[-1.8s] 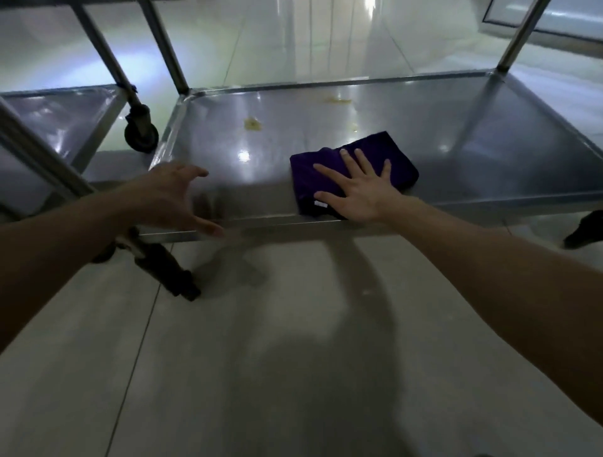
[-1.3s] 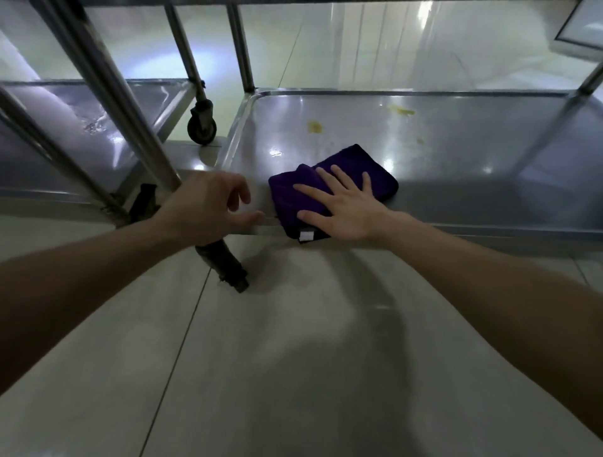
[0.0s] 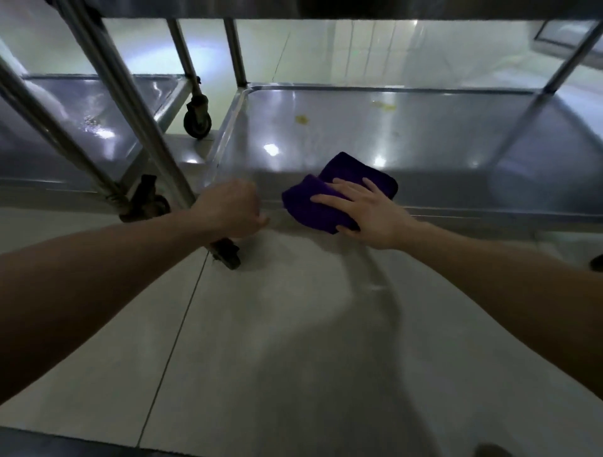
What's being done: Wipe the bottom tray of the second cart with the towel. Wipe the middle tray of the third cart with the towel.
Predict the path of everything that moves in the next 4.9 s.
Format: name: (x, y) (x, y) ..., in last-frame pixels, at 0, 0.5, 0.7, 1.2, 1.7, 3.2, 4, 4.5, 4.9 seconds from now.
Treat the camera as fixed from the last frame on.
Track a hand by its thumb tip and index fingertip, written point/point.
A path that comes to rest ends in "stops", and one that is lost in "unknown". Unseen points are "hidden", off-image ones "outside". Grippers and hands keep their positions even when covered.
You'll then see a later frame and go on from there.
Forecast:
purple towel: (339, 192) (526, 205) (602, 213) (507, 177) (353, 200) hidden hidden hidden hidden
left hand: (268, 214)/(249, 219) (440, 207)/(436, 184) (459, 209)/(453, 203) (435, 183)/(431, 171) (283, 225)/(292, 168) unknown
right hand: (336, 228)/(316, 194) (516, 236)/(497, 202) (592, 250)/(574, 203) (540, 187)/(498, 162) (365, 192)/(319, 160) unknown

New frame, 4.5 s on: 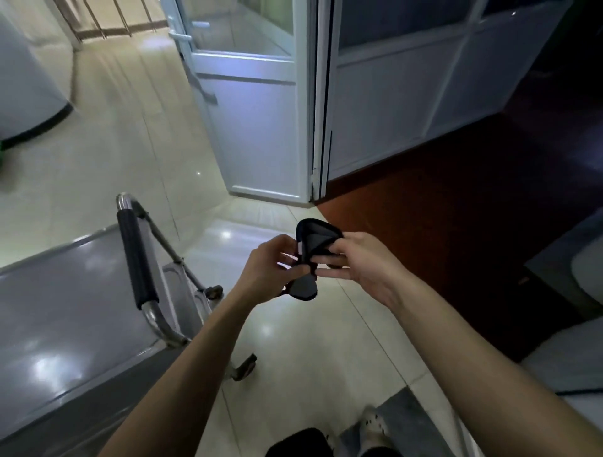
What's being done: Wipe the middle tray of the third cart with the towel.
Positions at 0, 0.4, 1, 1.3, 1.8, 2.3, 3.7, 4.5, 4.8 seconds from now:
purple towel: (312, 256) (308, 214) (219, 156) (178, 142) (90, 133) (4, 145) (67, 197) (145, 288) (162, 324)
left hand: (308, 270)/(300, 257) (271, 204)/(283, 198) (199, 166)/(198, 154) (147, 156)/(149, 145) (77, 159)/(73, 154) outside (94, 197)/(91, 196) (156, 284)/(161, 294) (172, 302)/(179, 304)
right hand: (333, 251)/(317, 246) (304, 181)/(316, 186) (230, 150)/(223, 136) (173, 124)/(181, 116) (82, 120)/(85, 113) outside/(1, 137) (31, 206)/(36, 217) (127, 296)/(132, 300) (155, 319)/(154, 333)

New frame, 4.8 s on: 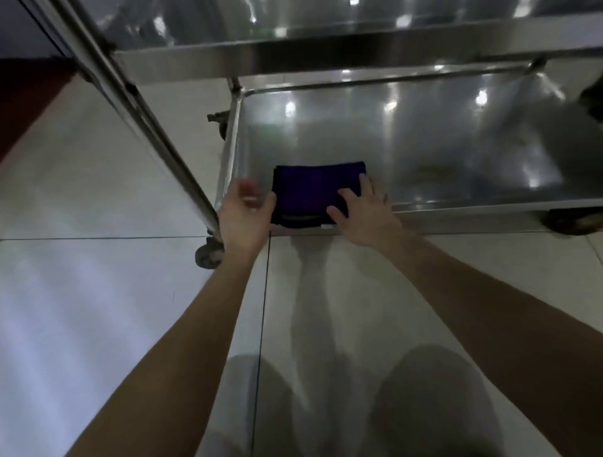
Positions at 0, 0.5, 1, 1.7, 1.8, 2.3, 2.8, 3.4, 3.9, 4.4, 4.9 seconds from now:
purple towel: (318, 193) (319, 193) (300, 183) (296, 175) (297, 177) (301, 111) (270, 166) (375, 139) (268, 156) (359, 168) (350, 144)
left hand: (272, 196)/(258, 185) (206, 152)/(207, 183) (205, 130)/(200, 160) (199, 119)/(201, 148) (198, 121)/(201, 151) (200, 128)/(198, 152) (205, 130)/(205, 149) (214, 133)/(217, 149) (214, 136)/(220, 153) (255, 147)/(232, 154) (300, 149)/(292, 158)
right hand: (331, 208)/(341, 193) (288, 198)/(303, 172) (265, 192)/(283, 164) (279, 190)/(267, 170) (280, 191)/(267, 171) (274, 119)/(278, 99) (247, 180)/(242, 160) (346, 137)/(358, 119) (240, 172)/(241, 146) (337, 178)/(334, 155) (334, 155)/(324, 133)

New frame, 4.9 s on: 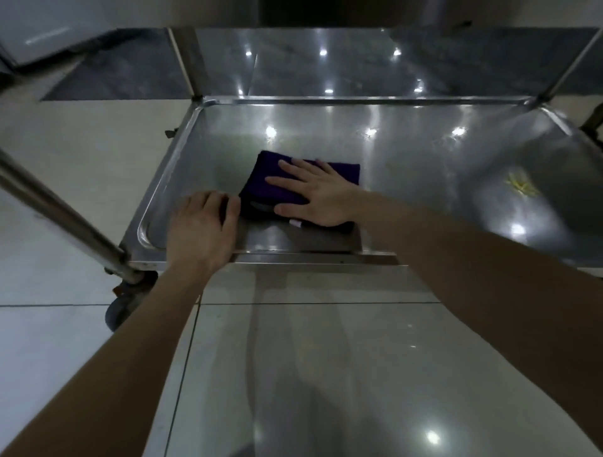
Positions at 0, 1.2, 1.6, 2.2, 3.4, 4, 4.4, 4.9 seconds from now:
purple towel: (301, 190) (315, 229) (362, 227) (513, 200) (559, 202) (529, 234) (553, 234) (588, 170)
left hand: (230, 198)/(225, 206) (235, 225)/(227, 217) (278, 210)/(262, 192) (353, 216)/(329, 198) (356, 219)/(338, 199) (360, 220)/(338, 204) (474, 224)/(454, 201) (472, 235)/(449, 207)
right hand: (278, 205)/(270, 175) (285, 239)/(288, 206) (332, 235)/(335, 202) (479, 198)/(485, 173) (516, 192)/(536, 174) (504, 242)/(496, 209) (526, 240)/(518, 207) (544, 160)/(568, 147)

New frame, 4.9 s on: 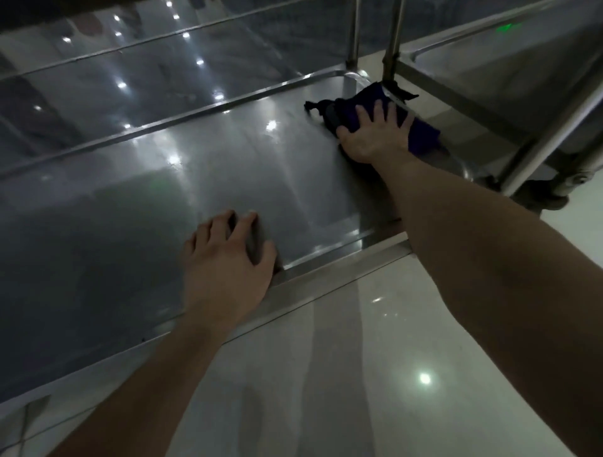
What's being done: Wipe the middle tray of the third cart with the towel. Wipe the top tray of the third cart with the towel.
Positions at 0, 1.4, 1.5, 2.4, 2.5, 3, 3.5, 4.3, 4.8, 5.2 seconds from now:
purple towel: (380, 125) (304, 210) (295, 200) (227, 241) (232, 251) (191, 293) (192, 266) outside hidden hidden
left hand: (267, 242)/(250, 216) (109, 294)/(108, 275) (106, 297)/(108, 278) (94, 294)/(98, 280) (94, 291)/(100, 280) (89, 285)/(103, 270) (56, 289)/(81, 280) outside unknown
right hand: (339, 130)/(361, 108) (269, 234)/(269, 193) (261, 220)/(266, 181) (198, 265)/(191, 230) (197, 282)/(198, 240) (183, 331)/(151, 302) (195, 254)/(177, 237) outside unknown

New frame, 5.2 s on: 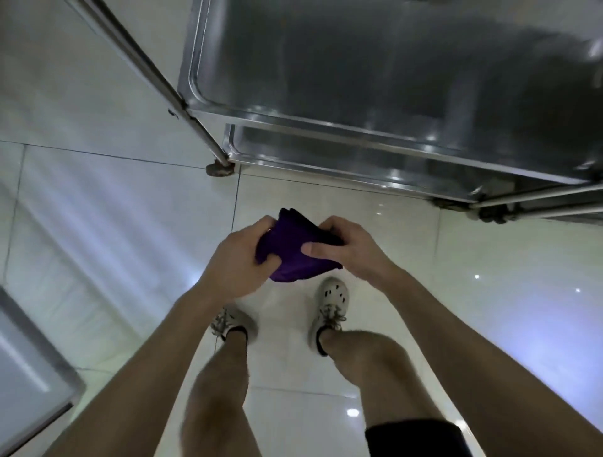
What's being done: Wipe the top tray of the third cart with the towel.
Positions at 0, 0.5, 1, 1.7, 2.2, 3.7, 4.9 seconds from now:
purple towel: (297, 247) outside hidden outside outside outside outside
left hand: (272, 258)/(282, 241) (517, 277)/(573, 187) unknown
right hand: (302, 252)/(313, 239) outside unknown

